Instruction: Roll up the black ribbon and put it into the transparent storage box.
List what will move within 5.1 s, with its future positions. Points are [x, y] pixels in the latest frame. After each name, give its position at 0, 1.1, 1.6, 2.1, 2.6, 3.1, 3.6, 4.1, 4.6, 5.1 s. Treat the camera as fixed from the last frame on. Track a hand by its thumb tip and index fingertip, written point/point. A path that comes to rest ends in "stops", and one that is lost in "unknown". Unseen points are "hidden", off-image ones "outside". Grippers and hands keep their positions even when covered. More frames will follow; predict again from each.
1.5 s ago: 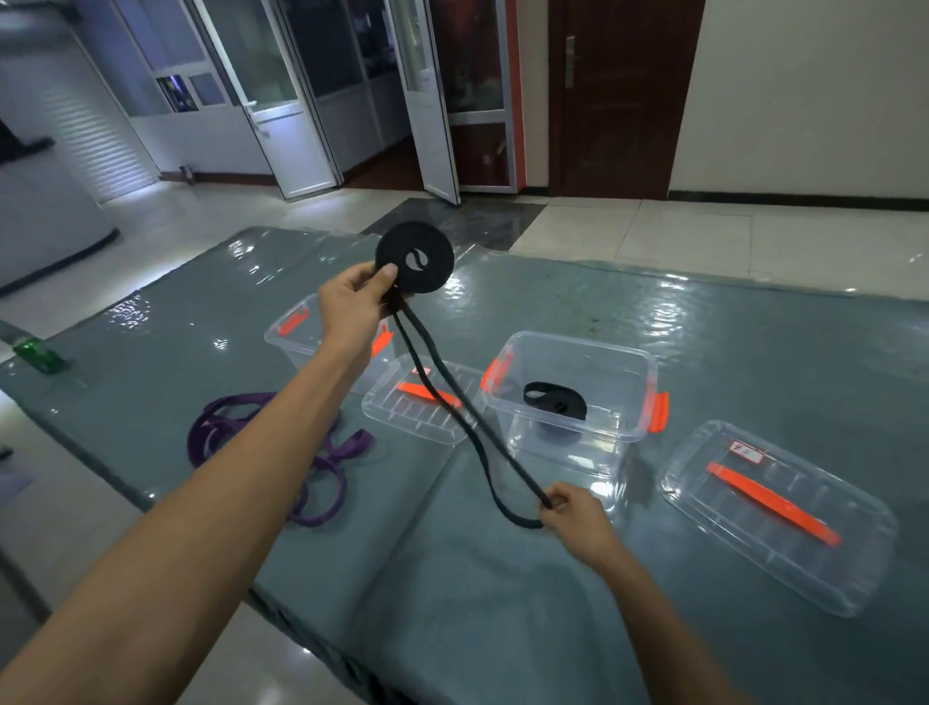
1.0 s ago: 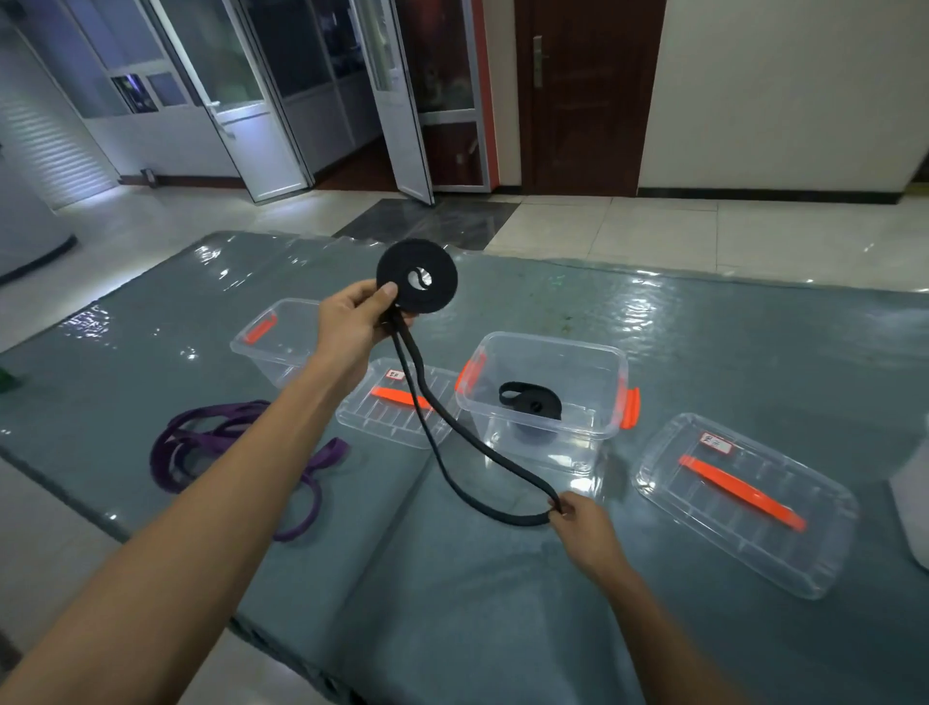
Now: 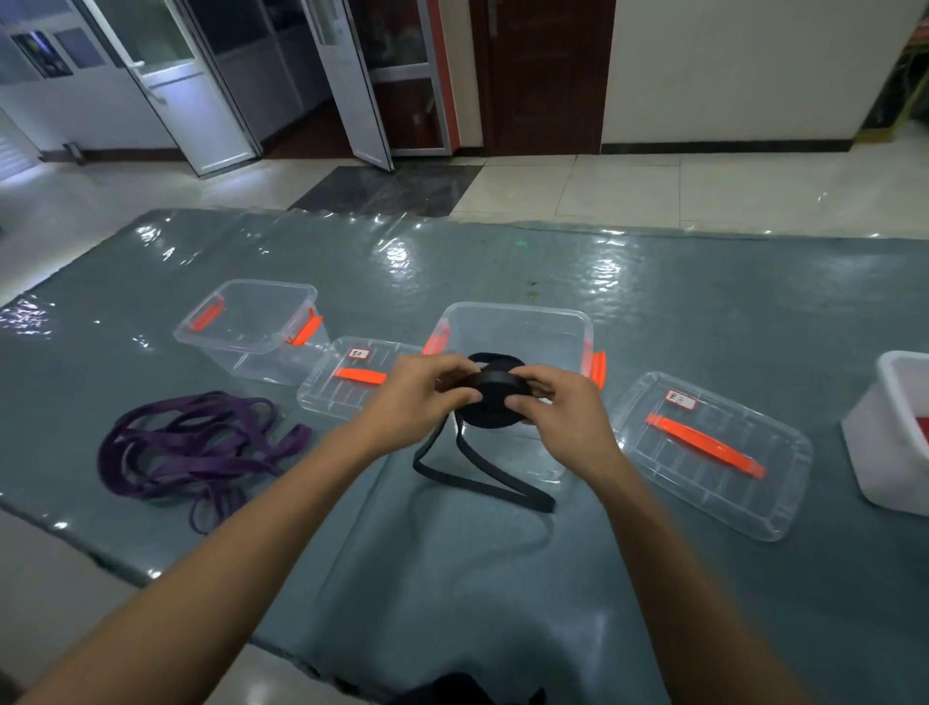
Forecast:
black ribbon: [492, 398] [494, 406] [490, 411] [489, 410] [490, 415] [492, 417] [480, 415] [474, 453] [472, 449] [485, 418]
left hand: [474, 393]/[478, 381] [482, 405]/[489, 393] [470, 408]/[476, 388] [465, 411]/[473, 388] [472, 407]/[477, 387] [470, 415]/[474, 392] [464, 402]/[470, 385] [475, 431]/[480, 417] [463, 422]/[470, 406] [453, 401]/[468, 394]
right hand: [511, 400]/[503, 376] [512, 406]/[499, 357] [510, 412]/[512, 387] [511, 413]/[510, 392] [518, 410]/[516, 386] [517, 403]/[506, 385] [508, 416]/[503, 395] [495, 437]/[459, 397] [498, 448]/[475, 398] [508, 432]/[510, 371]

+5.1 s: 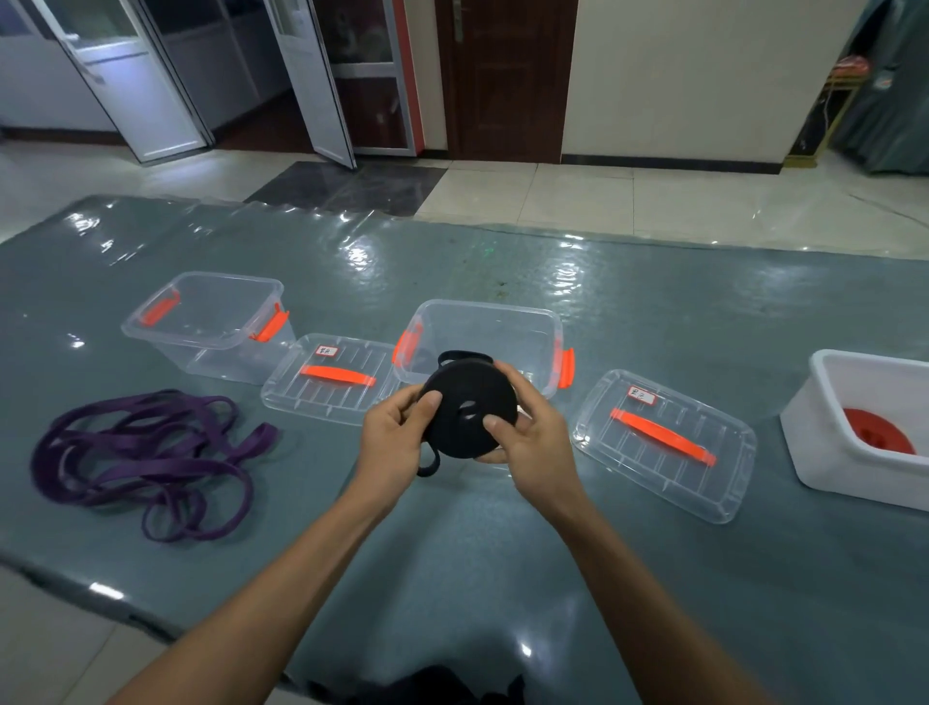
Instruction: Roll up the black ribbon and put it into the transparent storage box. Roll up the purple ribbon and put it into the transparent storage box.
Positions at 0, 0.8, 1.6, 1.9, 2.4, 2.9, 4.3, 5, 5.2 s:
black ribbon: [467, 410] [475, 347] [479, 370] stops
purple ribbon: [147, 455] [147, 455] [147, 455] [147, 455] [147, 455] [147, 455] [123, 446] [68, 445] [59, 456]
left hand: [435, 394]/[450, 387] [447, 331]/[454, 324] [454, 363]/[464, 367] [457, 366]/[457, 367] [457, 367]/[454, 366] [457, 369]/[458, 372] [176, 470]/[194, 457] [180, 398]/[187, 393] [166, 401]/[183, 390]
right hand: [489, 423]/[492, 364] [495, 354]/[495, 310] [494, 373]/[500, 357] [498, 371]/[503, 360] [498, 370]/[502, 362] [498, 361]/[493, 344] [261, 452]/[262, 439] [208, 356]/[198, 356] [197, 361]/[188, 367]

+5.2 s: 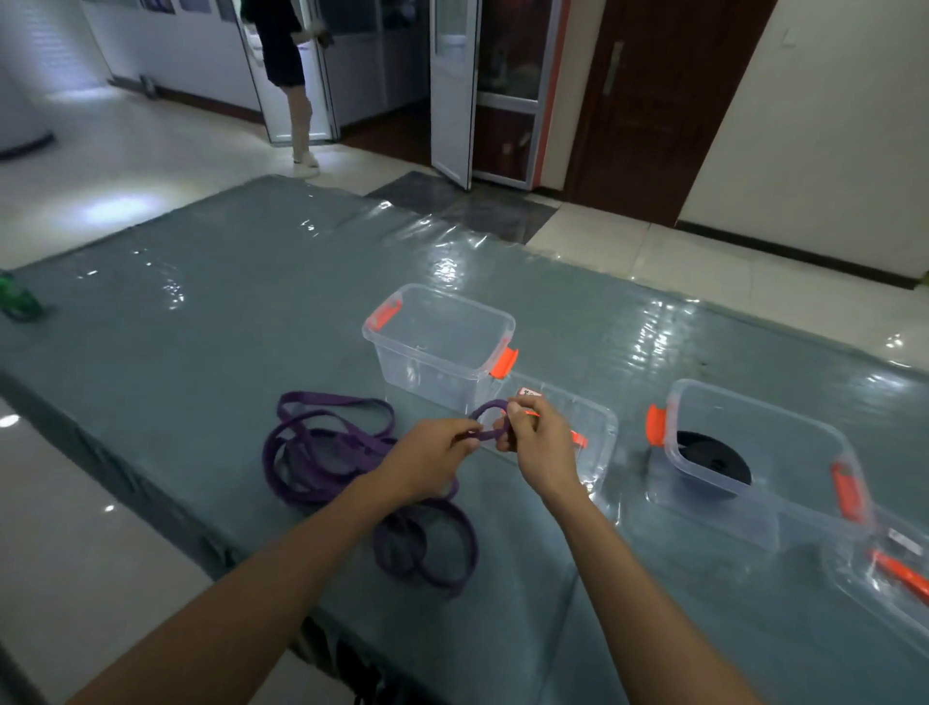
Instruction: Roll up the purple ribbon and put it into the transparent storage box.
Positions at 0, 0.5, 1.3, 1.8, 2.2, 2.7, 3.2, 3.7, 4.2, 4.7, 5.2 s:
purple ribbon: [353, 468] [372, 472] [355, 453] [347, 435] [346, 438] [350, 447] [352, 443] [342, 442] [336, 437] [335, 431] [333, 428]
left hand: [474, 440]/[481, 429] [477, 390]/[462, 360] [431, 364]/[426, 367] [417, 337]/[424, 332] [410, 343]/[416, 337] [406, 357]/[397, 353] [404, 348]/[411, 335] [405, 343]/[412, 337] [399, 339]/[404, 320] [403, 334]/[407, 311] [396, 333]/[398, 309]
right hand: [517, 407]/[506, 411] [508, 371]/[493, 367] [449, 369]/[443, 337] [430, 322]/[430, 320] [410, 335]/[403, 337] [417, 362]/[413, 348] [407, 347]/[413, 334] [415, 352]/[410, 342] [400, 347]/[405, 334] [414, 341]/[414, 324] [411, 339]/[418, 323]

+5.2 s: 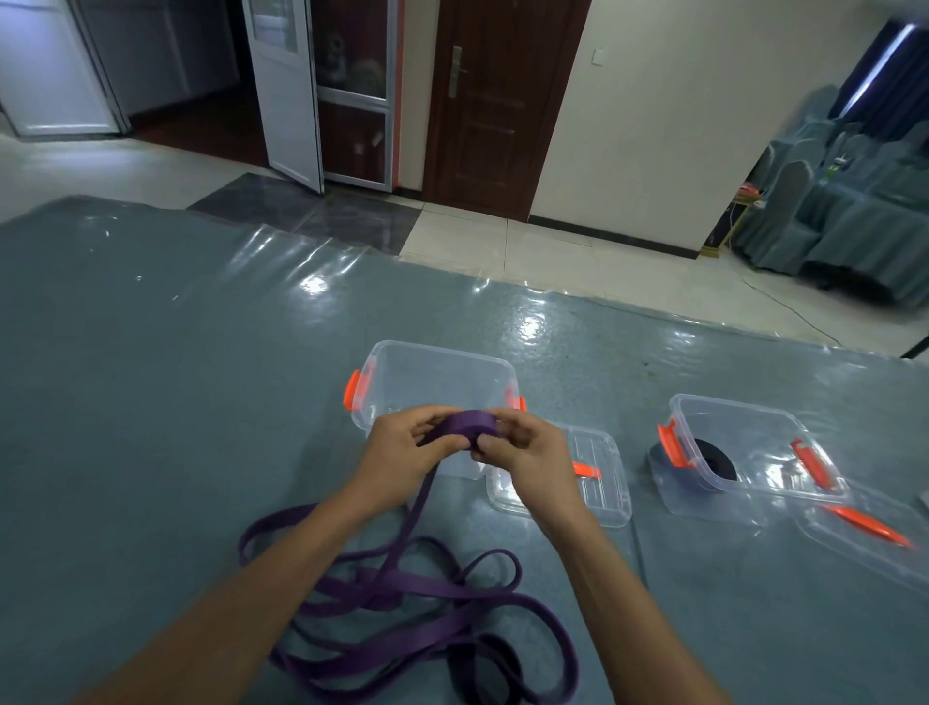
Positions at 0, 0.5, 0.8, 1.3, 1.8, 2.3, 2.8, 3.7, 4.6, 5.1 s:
purple ribbon: [411, 586] [412, 594] [419, 598] [425, 598] [417, 602] [416, 604] [416, 604] [415, 596] [415, 592] [414, 577]
left hand: [465, 440]/[468, 411] [462, 459]/[465, 447] [459, 444]/[461, 418] [457, 452]/[458, 418] [454, 465]/[458, 436] [444, 475]/[456, 450] [437, 453]/[446, 424] [448, 437]/[447, 403] [433, 458]/[441, 423] [440, 450]/[439, 415]
right hand: [482, 441]/[481, 418] [474, 467]/[463, 450] [476, 459]/[472, 439] [477, 449]/[474, 433] [473, 463]/[470, 441] [463, 469]/[454, 434] [474, 453]/[477, 419] [470, 448]/[482, 423] [458, 467]/[461, 442] [464, 458]/[478, 424]

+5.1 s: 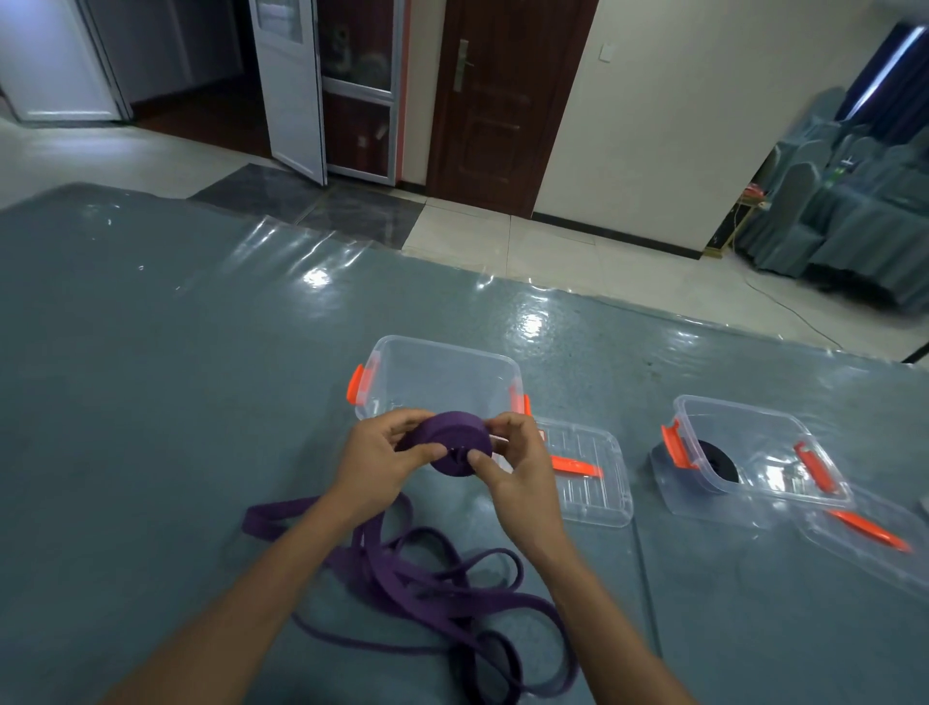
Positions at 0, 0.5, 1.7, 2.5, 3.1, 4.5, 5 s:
purple ribbon: [418, 574] [418, 571] [524, 299] [478, 424] [466, 446] [500, 441] [503, 353]
left hand: [446, 447]/[446, 412] [448, 442]/[446, 412] [519, 295]/[519, 263] [474, 417]/[479, 382] [467, 442]/[472, 405] [490, 445]/[493, 421] [491, 355]/[493, 342]
right hand: [469, 455]/[485, 421] [470, 453]/[480, 421] [548, 294]/[563, 256] [506, 428]/[508, 388] [477, 458]/[482, 420] [520, 445]/[515, 396] [473, 496]/[468, 469]

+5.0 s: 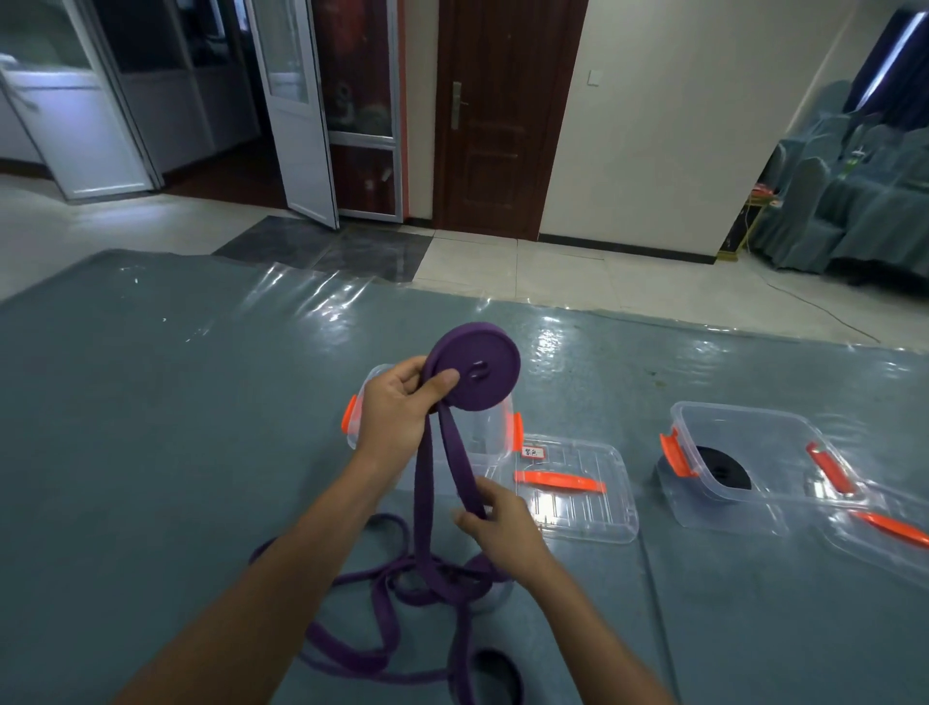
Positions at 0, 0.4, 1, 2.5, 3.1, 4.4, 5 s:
purple ribbon: [470, 372] [458, 363] [321, 339] [567, 504] [599, 510] [616, 483] [600, 509]
left hand: [453, 374]/[453, 362] [445, 366]/[448, 356] [303, 349]/[309, 353] [553, 508]/[559, 480] [588, 497]/[593, 471] [602, 485]/[594, 447] [591, 503]/[588, 474]
right hand: [455, 514]/[449, 488] [480, 547]/[476, 556] [502, 539]/[496, 517] [594, 507]/[589, 470] [617, 522]/[601, 463] [627, 493]/[649, 440] [611, 523]/[607, 457]

